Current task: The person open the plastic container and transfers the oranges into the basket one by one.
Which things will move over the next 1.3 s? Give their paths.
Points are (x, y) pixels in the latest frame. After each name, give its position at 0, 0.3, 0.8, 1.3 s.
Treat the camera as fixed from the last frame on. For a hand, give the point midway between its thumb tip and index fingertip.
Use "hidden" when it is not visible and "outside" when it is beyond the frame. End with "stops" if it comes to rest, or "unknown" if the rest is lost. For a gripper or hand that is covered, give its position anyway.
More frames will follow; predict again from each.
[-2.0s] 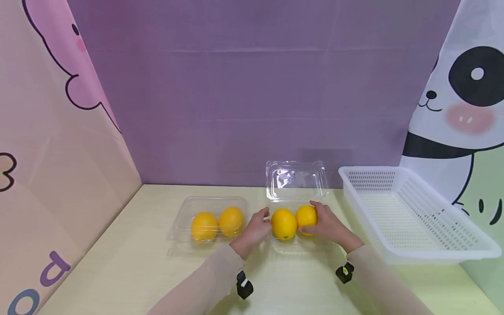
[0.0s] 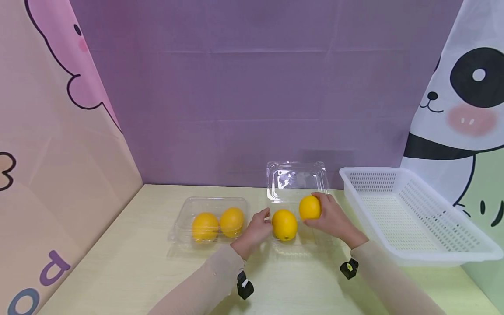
yellow-orange citrus fruit: (310, 209) (312, 205) (315, 199) (322, 189)
right hand: (301, 206) (302, 202) (305, 197) (312, 188)

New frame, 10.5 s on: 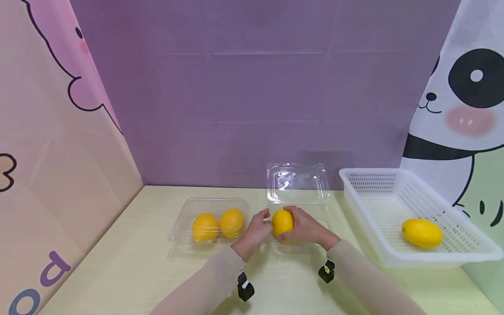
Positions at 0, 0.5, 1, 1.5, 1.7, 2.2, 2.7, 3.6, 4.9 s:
yellow-orange citrus fruit: (283, 225) (283, 224) (286, 219) (290, 213) (293, 210) (301, 200) (310, 193) (323, 185) (346, 177)
right hand: (274, 221) (274, 220) (277, 218) (280, 212) (282, 208) (289, 199) (299, 192) (312, 184) (333, 177)

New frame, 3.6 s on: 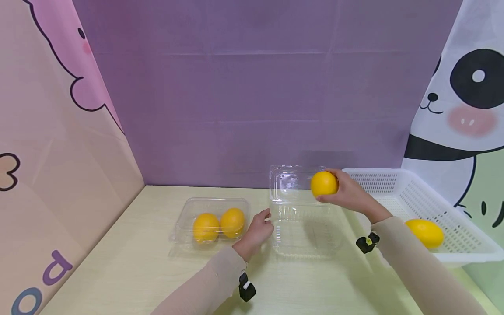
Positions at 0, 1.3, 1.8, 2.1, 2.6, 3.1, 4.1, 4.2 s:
yellow-orange citrus fruit: (324, 185) (347, 177) (354, 176) (357, 177) (364, 181) (368, 185) (393, 203) (393, 203)
right hand: (313, 184) (334, 177) (341, 175) (344, 175) (351, 178) (356, 182) (361, 176) (359, 176)

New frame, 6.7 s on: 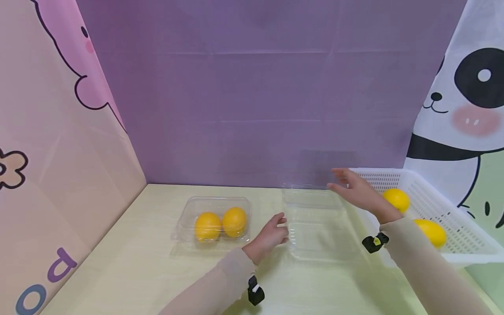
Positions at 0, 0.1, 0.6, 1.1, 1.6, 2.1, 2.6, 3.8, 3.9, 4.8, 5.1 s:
left hand: (278, 220) (279, 220) (283, 221) (281, 216) (279, 210) (272, 202) (261, 199) (232, 200) (228, 200) (197, 200) (189, 201)
right hand: (321, 177) (320, 177) (312, 179) (306, 182) (301, 184) (294, 185) (282, 188) (252, 204) (251, 205) (240, 211) (238, 213)

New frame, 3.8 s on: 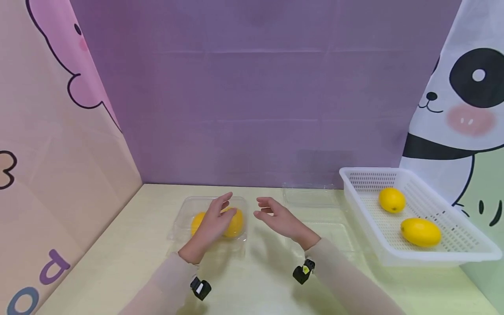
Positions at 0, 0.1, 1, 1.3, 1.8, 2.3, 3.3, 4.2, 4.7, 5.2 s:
clear plastic clamshell box with two oranges: (210, 220) (210, 220) (210, 220) (210, 220) (210, 220) (212, 221) (220, 223) (228, 224) stops
left hand: (228, 199) (224, 200) (193, 200) (185, 201) (178, 206) (179, 209) (188, 212) (196, 214) stops
right hand: (249, 204) (247, 205) (237, 211) (234, 213) (233, 215) (233, 216) (241, 218) (249, 220) (250, 225) (250, 232)

